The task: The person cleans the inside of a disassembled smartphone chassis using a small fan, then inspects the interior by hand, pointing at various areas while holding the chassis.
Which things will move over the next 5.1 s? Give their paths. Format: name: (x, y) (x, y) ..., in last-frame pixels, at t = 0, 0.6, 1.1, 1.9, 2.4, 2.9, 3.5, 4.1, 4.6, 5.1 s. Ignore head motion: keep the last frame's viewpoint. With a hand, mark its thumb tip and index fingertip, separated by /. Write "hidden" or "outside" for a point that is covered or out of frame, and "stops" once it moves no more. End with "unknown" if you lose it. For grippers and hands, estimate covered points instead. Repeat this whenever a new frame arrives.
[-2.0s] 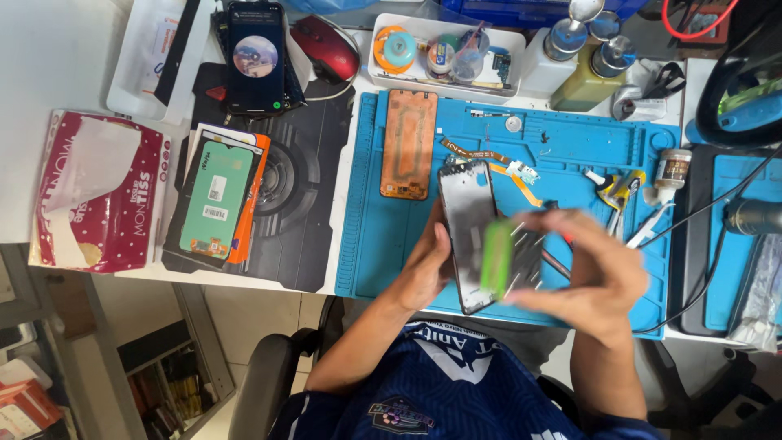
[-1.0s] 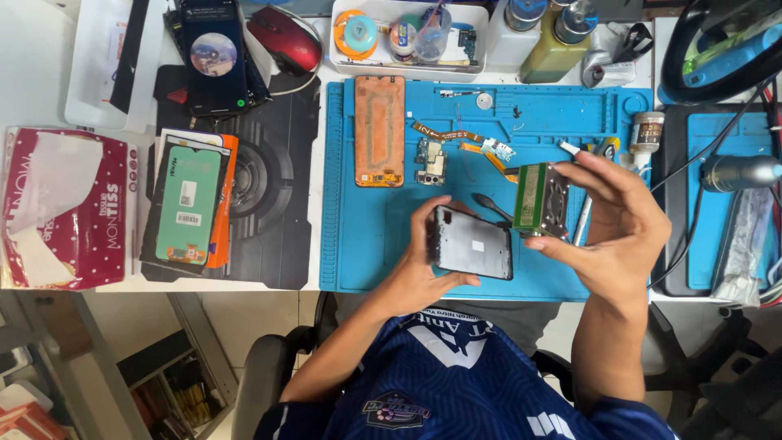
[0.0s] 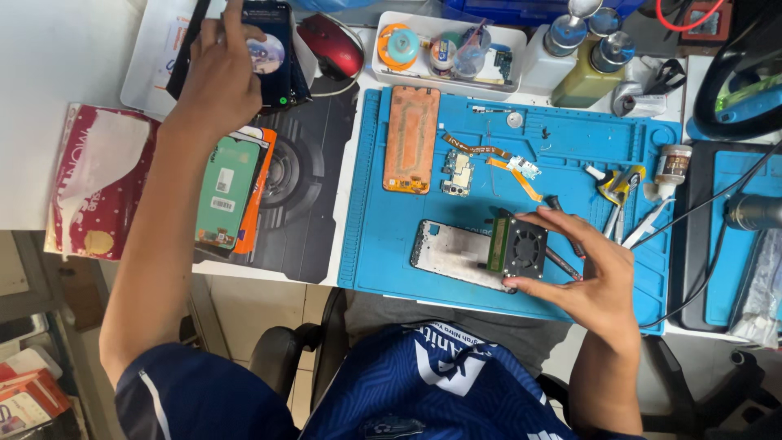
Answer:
smartphone chassis with silver plate and black rim: (464, 257) (464, 257) (464, 257) (464, 257) (464, 257) (464, 257) (464, 257) (463, 264) (411, 245) (464, 291)
small black and green fan: (518, 247) (507, 261) (481, 267) (483, 234) (476, 216) (495, 212) (531, 259) (559, 238) (484, 247) hidden
left hand: (252, 79)/outside (390, 183)/(383, 180) (400, 221)/(394, 215) (412, 213)/(400, 222) (414, 212)/(412, 205) (428, 271)/(425, 192) (421, 279)/(422, 184) (434, 299)/(412, 184) (357, 201)/(429, 157) (434, 209)/(519, 206)
right hand: (508, 282)/(542, 205) (504, 291)/(530, 218) (475, 300)/(492, 228) (470, 273)/(494, 208) (463, 249)/(488, 192) (479, 243)/(511, 184) (520, 282)/(549, 214) (551, 270)/(592, 202) (475, 275)/(492, 220) (578, 280)/(572, 219)

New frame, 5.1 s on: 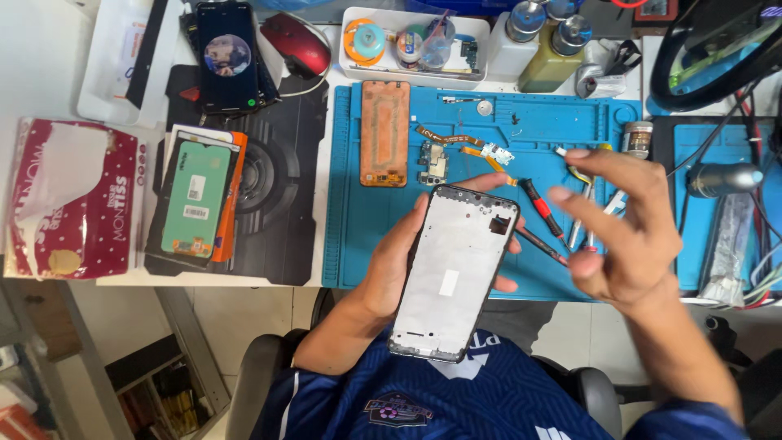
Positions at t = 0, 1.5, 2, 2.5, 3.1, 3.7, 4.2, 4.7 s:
smartphone chassis with silver plate and black rim: (455, 271) (453, 278) (455, 280) (450, 271) (450, 256) (452, 249) (460, 253) (459, 260)
left hand: (420, 190)/(502, 182) (419, 186)/(504, 196) (419, 193)/(502, 203) (411, 183)/(493, 197) (407, 174)/(488, 181) (402, 166)/(489, 171) (408, 170)/(492, 169) (402, 175)/(491, 176)
right hand: (564, 246)/(553, 189) (571, 314)/(523, 202) (588, 309)/(530, 199) (558, 317)/(520, 215) (542, 318)/(505, 220) (539, 317)/(508, 219) (548, 320)/(518, 238) (541, 285)/(525, 212)

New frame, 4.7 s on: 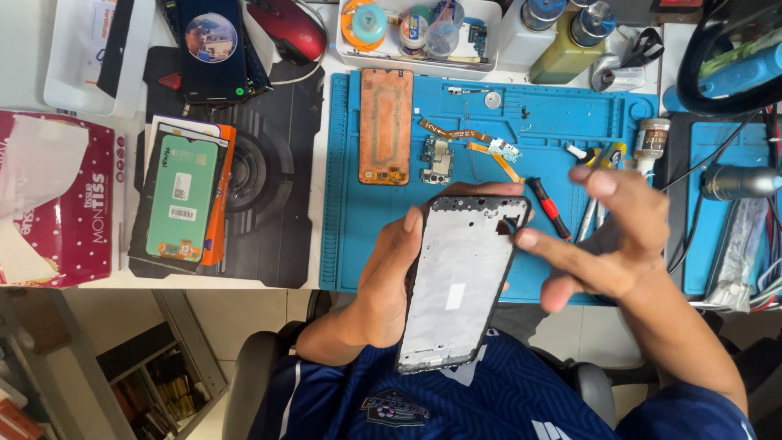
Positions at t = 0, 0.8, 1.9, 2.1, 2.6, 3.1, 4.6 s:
smartphone chassis with silver plate and black rim: (462, 284) (466, 278) (464, 271) (463, 263) (457, 249) (439, 243) (430, 225)
left hand: (401, 201)/(498, 195) (409, 195)/(496, 187) (412, 178)/(502, 173) (408, 170)/(502, 168) (395, 152)/(487, 155) (377, 156)/(465, 142) (358, 144)/(440, 118)
right hand: (548, 311)/(532, 228) (583, 347)/(538, 235) (563, 374)/(514, 262) (597, 414)/(520, 288) (582, 412)/(517, 282) (560, 410)/(502, 286) (536, 379)/(551, 263)

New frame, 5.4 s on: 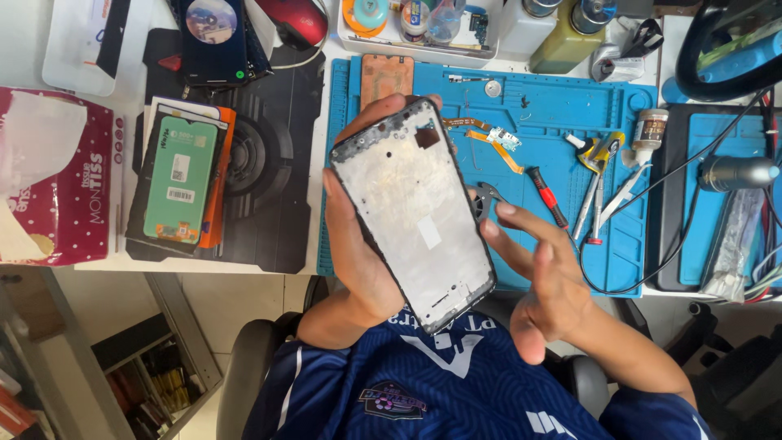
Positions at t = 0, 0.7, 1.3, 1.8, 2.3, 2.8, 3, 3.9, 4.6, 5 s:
smartphone chassis with silver plate and black rim: (414, 214) (412, 208) (402, 207) (389, 201) (389, 202) (393, 205) (394, 202) (393, 202) (407, 205) (404, 203)
left hand: (313, 168)/(392, 121) (313, 184)/(382, 126) (296, 192)/(356, 123) (280, 200)/(324, 129) (283, 207)/(319, 133) (278, 195)/(339, 126) (279, 189)/(343, 125) (279, 190)/(339, 119) (297, 192)/(358, 127) (293, 192)/(355, 127)
right hand: (529, 361)/(552, 242) (505, 375)/(537, 255) (509, 366)/(546, 248) (525, 377)/(577, 283) (505, 389)/(541, 311) (525, 348)/(559, 272) (532, 345)/(575, 274) (540, 342)/(579, 249) (522, 338)/(550, 240) (530, 333)/(559, 236)

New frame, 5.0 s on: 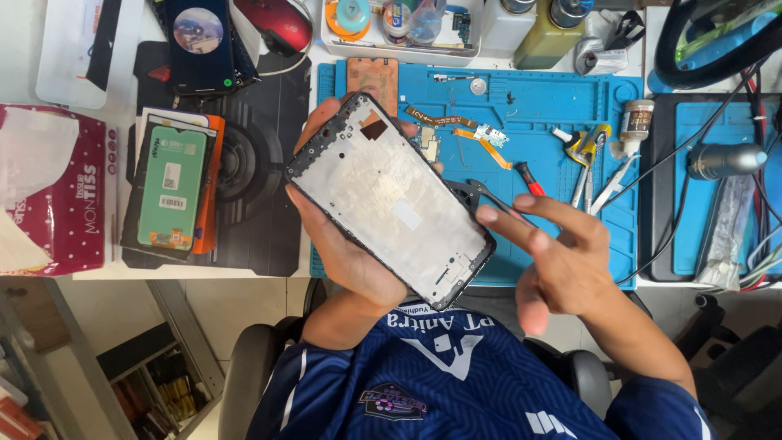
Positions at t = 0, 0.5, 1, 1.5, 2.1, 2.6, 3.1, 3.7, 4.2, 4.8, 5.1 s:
left hand: (280, 190)/(340, 125) (269, 203)/(316, 132) (269, 236)/(306, 159) (275, 226)/(300, 162) (283, 228)/(303, 170) (273, 193)/(322, 142) (270, 225)/(303, 152) (268, 222)/(304, 157) (275, 217)/(308, 158) (275, 229)/(304, 158) (267, 223)/(299, 151)
right hand: (521, 326)/(544, 226) (532, 341)/(580, 249) (488, 364)/(523, 289) (489, 337)/(521, 263) (498, 359)/(521, 280) (540, 319)/(575, 244) (516, 386)/(518, 312) (528, 328)/(541, 247) (538, 326)/(542, 248) (539, 320)/(552, 246) (515, 321)/(548, 248)

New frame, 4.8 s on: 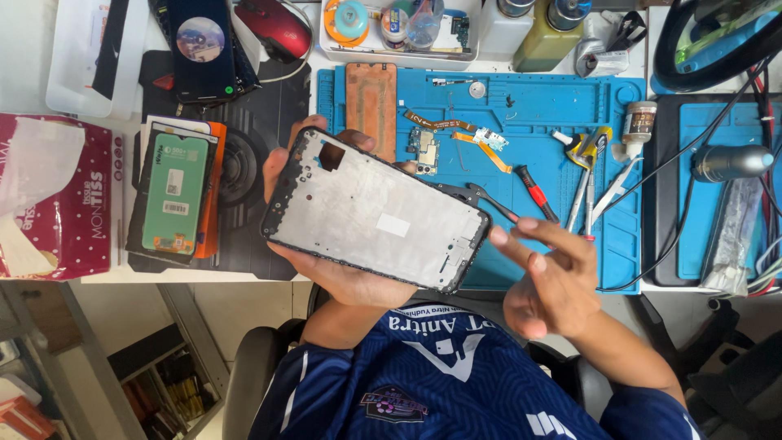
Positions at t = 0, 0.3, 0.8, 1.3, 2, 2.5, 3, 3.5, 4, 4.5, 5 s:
smartphone chassis with silver plate and black rim: (374, 210) (373, 211) (365, 203) (367, 204) (368, 207) (358, 204) (360, 215) (365, 215) (365, 216) (363, 218) (371, 222)
left hand: (262, 237)/(288, 167) (253, 232)/(283, 160) (247, 228)/(274, 164) (254, 224)/(282, 161) (252, 216)/(280, 153) (247, 228)/(284, 152) (234, 233)/(287, 153) (244, 244)/(274, 173) (246, 245)/(272, 176) (239, 234)/(284, 163) (248, 233)/(290, 168)
right hand: (526, 322)/(534, 248) (504, 324)/(532, 250) (495, 388)/(512, 323) (468, 384)/(507, 344) (508, 337)/(588, 301) (500, 393)/(577, 368) (500, 335)/(583, 325) (527, 322)/(613, 299) (533, 329)/(622, 303) (536, 330)/(617, 310) (521, 331)/(593, 314)

